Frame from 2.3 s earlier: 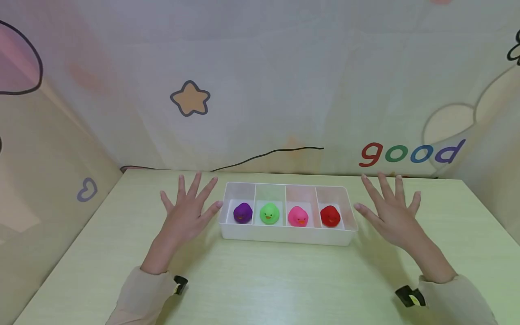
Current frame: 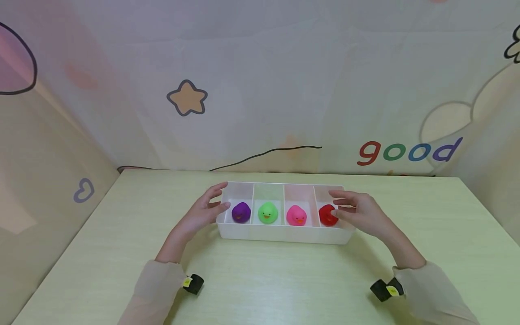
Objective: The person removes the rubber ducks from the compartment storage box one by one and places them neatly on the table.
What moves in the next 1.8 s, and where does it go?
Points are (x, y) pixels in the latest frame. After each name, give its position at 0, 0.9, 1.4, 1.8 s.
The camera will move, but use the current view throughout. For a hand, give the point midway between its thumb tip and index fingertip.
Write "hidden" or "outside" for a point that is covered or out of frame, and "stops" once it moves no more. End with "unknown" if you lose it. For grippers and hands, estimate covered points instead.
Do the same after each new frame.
right hand: (329, 200) (323, 212) (321, 212) (323, 205)

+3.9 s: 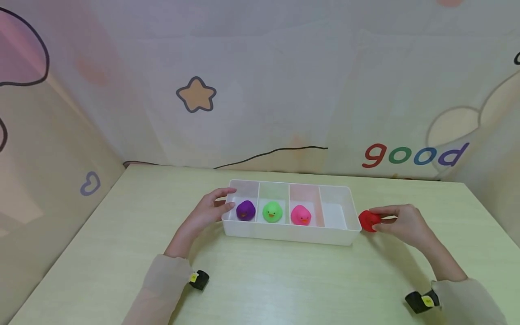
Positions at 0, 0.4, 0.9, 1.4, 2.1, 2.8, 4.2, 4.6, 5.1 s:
right hand: (367, 215) (365, 218) (365, 221) (365, 220) (360, 205) (330, 201) (298, 213) (300, 213) (299, 208)

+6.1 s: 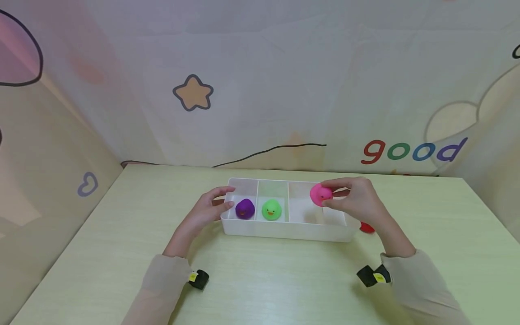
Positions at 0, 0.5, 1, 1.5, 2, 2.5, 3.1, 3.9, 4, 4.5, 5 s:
pink rubber duck: (321, 194) (339, 193) (363, 194) (382, 201) (389, 210) (390, 218) (391, 223) stops
right hand: (321, 192) (340, 189) (362, 190) (380, 197) (387, 204) (386, 212) (387, 216) (385, 220) (385, 220) (385, 219) (383, 207)

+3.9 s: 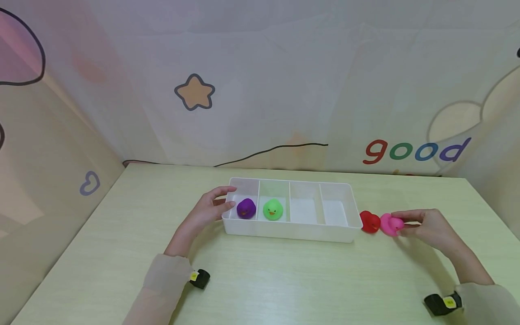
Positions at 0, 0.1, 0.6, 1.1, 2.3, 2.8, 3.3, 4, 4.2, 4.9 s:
right hand: (387, 220) (387, 220) (387, 219) (385, 208) (328, 194) (299, 194) (276, 197) (267, 201) (268, 203) (271, 205)

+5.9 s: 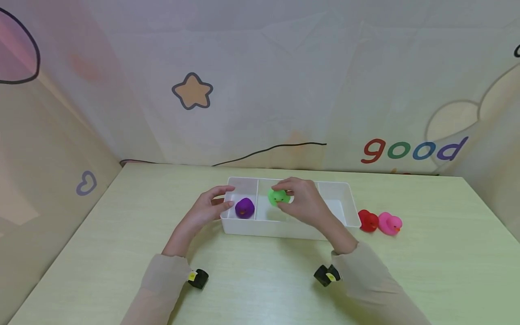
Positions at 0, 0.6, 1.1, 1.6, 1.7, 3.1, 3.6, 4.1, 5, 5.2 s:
green rubber duck: (279, 197) (300, 196) (323, 199) (352, 207) (357, 208) (376, 245) stops
right hand: (277, 194) (299, 193) (322, 196) (350, 204) (356, 205) (371, 238) (370, 243) (370, 243) (368, 233) (360, 227)

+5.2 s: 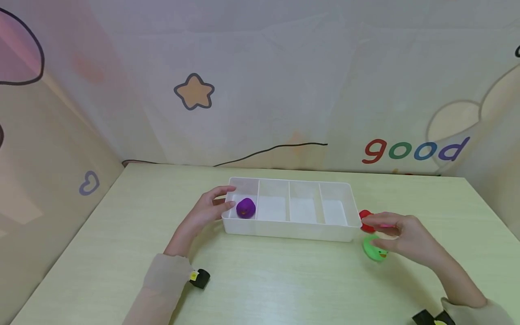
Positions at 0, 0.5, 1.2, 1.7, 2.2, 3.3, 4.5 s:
purple rubber duck: (245, 208) (245, 208) (245, 208) (245, 208) (245, 208) (239, 210) (260, 190)
right hand: (361, 227) (320, 213) (276, 201) (250, 197) (241, 199) (245, 204) (262, 193)

